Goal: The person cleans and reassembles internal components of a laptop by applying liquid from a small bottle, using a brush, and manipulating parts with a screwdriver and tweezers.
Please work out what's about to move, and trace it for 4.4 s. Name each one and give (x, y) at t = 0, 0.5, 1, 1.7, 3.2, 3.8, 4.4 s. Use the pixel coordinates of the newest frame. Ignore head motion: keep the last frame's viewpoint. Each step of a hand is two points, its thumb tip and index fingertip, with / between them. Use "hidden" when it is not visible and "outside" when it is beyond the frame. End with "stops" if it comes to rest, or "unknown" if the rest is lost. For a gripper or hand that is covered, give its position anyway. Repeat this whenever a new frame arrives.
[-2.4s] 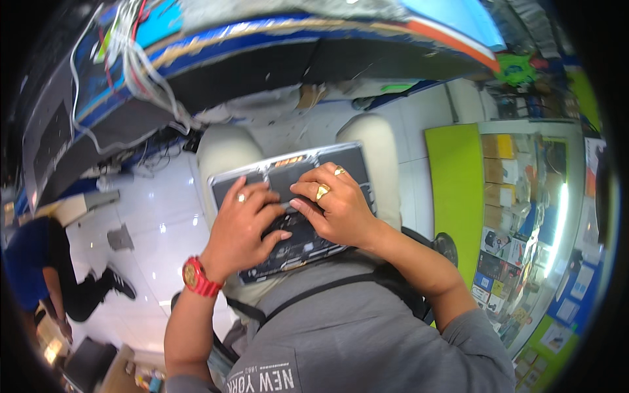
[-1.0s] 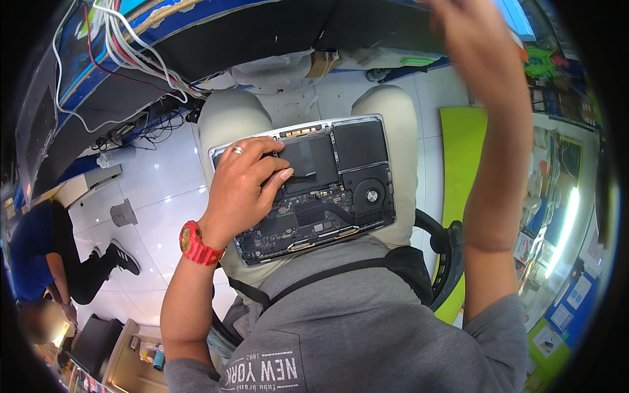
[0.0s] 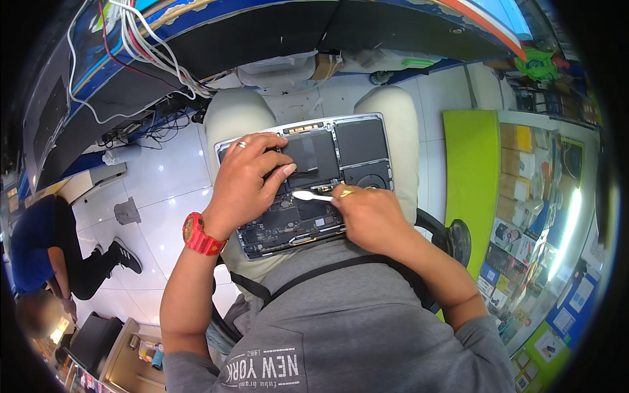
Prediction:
white toothbrush: (318, 197) (440, 100) outside hidden hidden hidden hidden
left hand: (287, 170)/(284, 163) (287, 174)/(285, 167) (271, 192)/(273, 178) (259, 151)/(257, 131) (256, 151)/(257, 133) (296, 208)/(300, 194) (302, 216)/(313, 191)
right hand: (339, 206)/(338, 201) (452, 121)/(438, 122) outside (319, 209)/(302, 194) (310, 211)/(295, 192) (338, 194)/(336, 185) (347, 205)/(335, 188)

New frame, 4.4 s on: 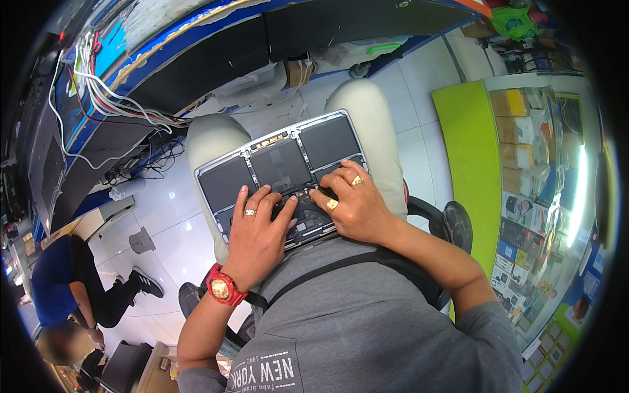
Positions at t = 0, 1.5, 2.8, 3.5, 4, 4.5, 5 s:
left hand: (289, 223)/(294, 199) (291, 225)/(294, 199) (296, 226)/(293, 198) (301, 222)/(293, 196) stops
right hand: (330, 207)/(315, 192) (318, 207)/(305, 196) (335, 203)/(323, 194) outside outside unknown

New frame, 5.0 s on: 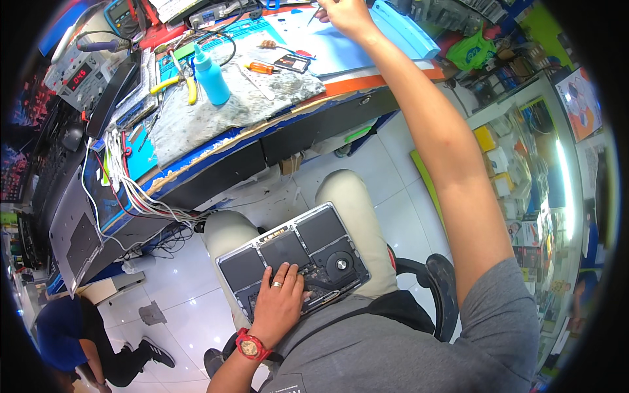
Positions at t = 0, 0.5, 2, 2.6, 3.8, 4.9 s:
green-handled screwdriver: (319, 7) (356, 158) (337, 246) (341, 246) (337, 258) (336, 261)
right hand: outside (348, 155)/(349, 142) (329, 250)/(330, 238) (332, 251)/(334, 239) (329, 264)/(330, 246) (327, 268)/(332, 246)

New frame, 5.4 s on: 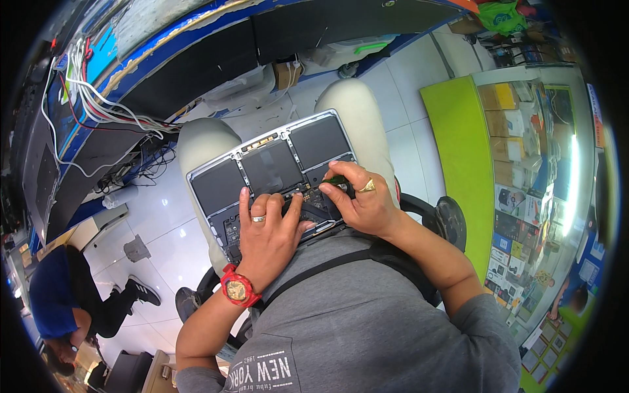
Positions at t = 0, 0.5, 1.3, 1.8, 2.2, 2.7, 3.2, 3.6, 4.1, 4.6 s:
green-handled screwdriver: (333, 182) (331, 181) (315, 186) (313, 183) (310, 185) (312, 184) (312, 184) (306, 188) outside outside
right hand: (323, 188)/(329, 162) (318, 190)/(326, 165) (313, 200)/(299, 167) (308, 196)/(300, 159) (311, 198)/(299, 164) (313, 195)/(299, 164) (312, 193)/(299, 163) (317, 196)/(295, 172) unknown

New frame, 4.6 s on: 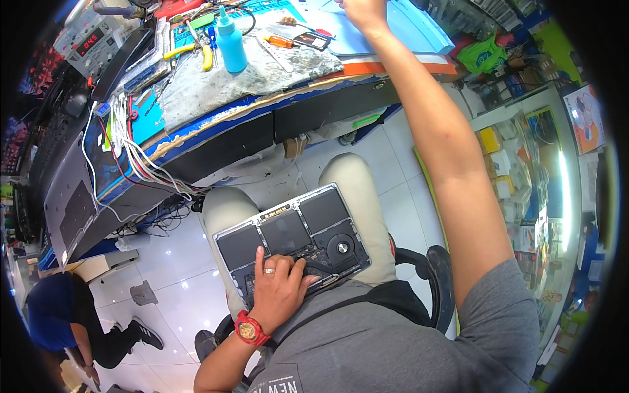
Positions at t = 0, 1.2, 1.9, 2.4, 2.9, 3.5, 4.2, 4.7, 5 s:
green-handled screwdriver: (342, 2) (337, 234) (336, 248) (333, 256) (333, 256) (330, 261) (319, 255) (309, 253) (307, 254)
left hand: (312, 279)/(302, 262) (298, 274)/(289, 264) (303, 276)/(295, 278) (304, 276)/(295, 279) (304, 276)/(296, 279) (303, 275)/(292, 270) (278, 268)/(283, 261) (276, 266)/(281, 259) (275, 265)/(279, 257)
right hand: outside (332, 243)/(332, 213) (328, 261)/(327, 232) (325, 268)/(324, 241) (323, 268)/(324, 240) (323, 270)/(323, 246) (317, 260)/(312, 245) (310, 261)/(297, 240) (310, 261)/(294, 240)

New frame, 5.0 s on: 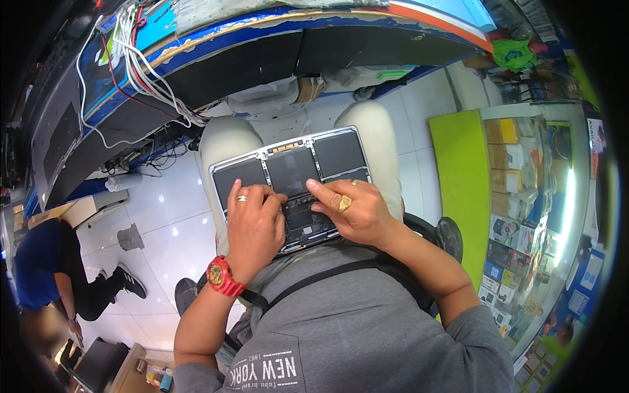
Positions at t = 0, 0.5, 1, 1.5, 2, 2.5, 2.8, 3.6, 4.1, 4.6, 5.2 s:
green-handled screwdriver: (317, 197) (319, 193) (318, 190) (311, 195) (309, 199) (413, 90) outside (410, 50) (391, 140) (345, 187) (340, 189)
right hand: (318, 207)/(305, 177) (319, 202)/(308, 171) (314, 201)/(305, 168) (318, 207)/(297, 180) (318, 207)/(300, 186) (381, 97)/(395, 60) outside outside (382, 143)/(389, 116) (337, 194)/(340, 172) (332, 196)/(334, 174)

